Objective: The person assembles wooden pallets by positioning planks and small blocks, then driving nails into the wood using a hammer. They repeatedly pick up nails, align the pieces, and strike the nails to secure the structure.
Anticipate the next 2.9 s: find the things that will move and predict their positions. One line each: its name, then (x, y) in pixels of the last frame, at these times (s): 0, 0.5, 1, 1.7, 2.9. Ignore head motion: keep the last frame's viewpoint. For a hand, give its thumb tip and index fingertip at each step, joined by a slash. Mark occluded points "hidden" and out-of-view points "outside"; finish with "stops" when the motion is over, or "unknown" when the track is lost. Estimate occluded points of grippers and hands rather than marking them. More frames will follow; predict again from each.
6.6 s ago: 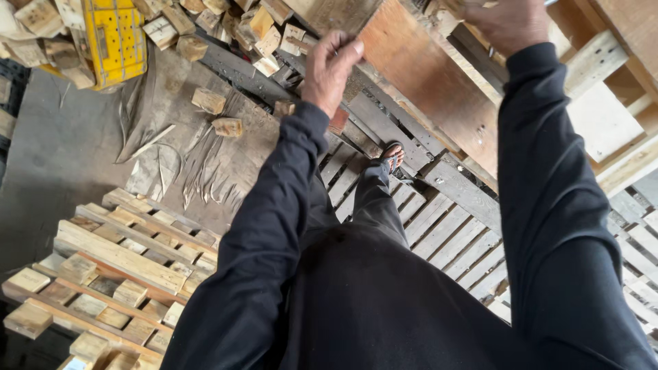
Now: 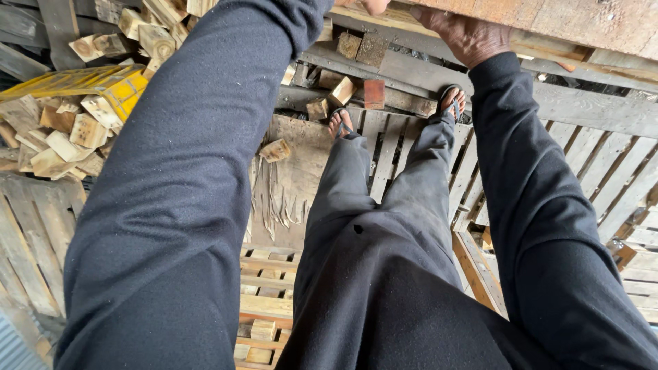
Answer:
claw hammer with black handle: hidden hidden hidden outside (519, 52)
reddish-brown wooden plank: hidden hidden (558, 1) outside outside

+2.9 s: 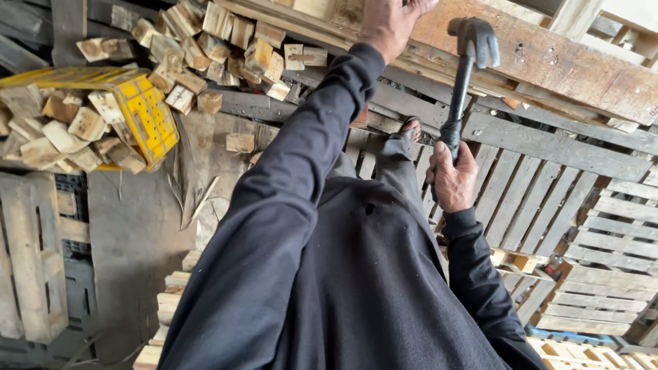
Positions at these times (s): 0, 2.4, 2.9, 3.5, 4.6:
claw hammer with black handle: (464, 84) outside outside (441, 70) (462, 56)
right hand: (440, 144)/(439, 148) (575, 104)/(562, 96) (587, 124)/(579, 102) (435, 123)/(434, 128) (468, 111)/(469, 119)

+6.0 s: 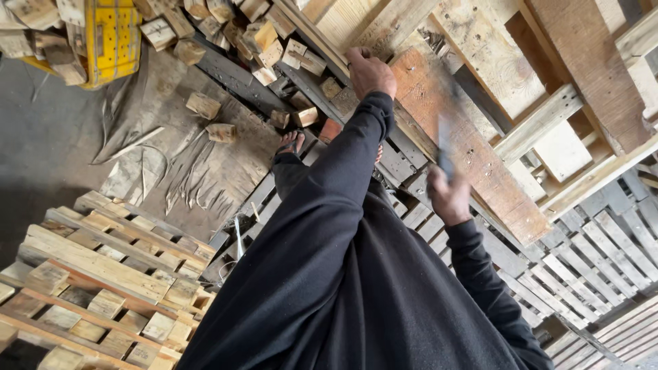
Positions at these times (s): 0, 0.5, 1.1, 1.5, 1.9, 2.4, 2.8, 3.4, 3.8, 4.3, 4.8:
claw hammer with black handle: (445, 128) (480, 153) (485, 91) (522, 51) (505, 28) hidden hidden hidden hidden hidden hidden
reddish-brown wooden plank: (466, 147) (466, 147) (466, 147) (474, 146) (384, 152) (214, 240) (71, 305) outside outside outside (6, 322)
bunch of metal nails: hidden hidden hidden hidden hidden hidden hidden hidden (54, 336) (66, 325) hidden
left hand: (368, 56)/(366, 51) (368, 56)/(368, 54) (369, 37)/(364, 53) (447, 92)/(442, 90) (377, 89)/(393, 99) (203, 215)/(224, 193) (136, 314)/(134, 291) (54, 365)/(47, 344) outside/(60, 347) (71, 351)/(72, 330) (65, 338)/(75, 321)
right hand: (445, 162)/(442, 153) (467, 177)/(461, 166) (483, 147)/(496, 151) (522, 102)/(539, 86) (450, 112)/(459, 107) (292, 151)/(285, 135) (157, 164)/(150, 144) (119, 152)/(130, 143) outside outside outside

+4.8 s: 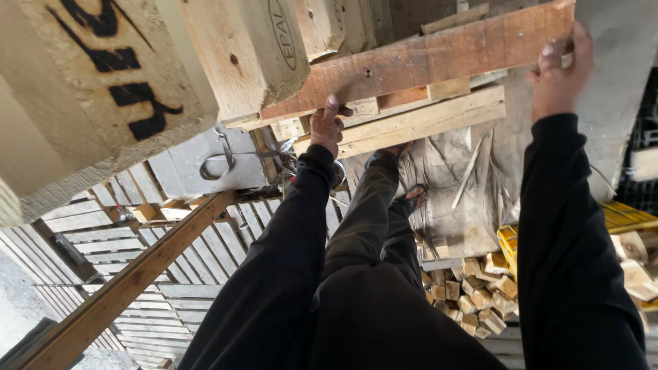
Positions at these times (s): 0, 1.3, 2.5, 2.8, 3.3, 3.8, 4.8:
reddish-brown wooden plank: (411, 64) (398, 50) hidden hidden hidden hidden hidden
bunch of metal nails: hidden hidden (383, 369) outside hidden hidden hidden
left hand: (331, 95)/(342, 105) (372, 150)/(378, 157) (398, 361)/(395, 361) outside unknown
right hand: (547, 46)/(565, 20) (450, 189)/(447, 190) outside outside outside/(308, 365) (325, 344)/(328, 334) (391, 257)/(390, 253)

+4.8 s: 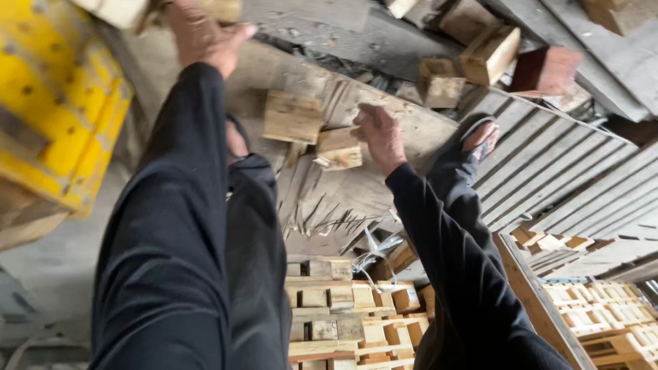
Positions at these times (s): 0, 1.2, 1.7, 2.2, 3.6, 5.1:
pale stamped wooden block: (218, 9) (397, 97) (340, 158) (285, 154) (164, 110) hidden
wooden block with dark nail marks: hidden (448, 124) (360, 229) (326, 253) (264, 235) hidden
left hand: (255, 16)/outside (382, 128)/(386, 111) (321, 192)/(353, 178) (237, 209)/(296, 158) (114, 187)/(180, 113) unknown
right hand: (360, 109)/(357, 99) (470, 161)/(476, 125) (395, 276)/(390, 266) (413, 209)/(407, 222) unknown

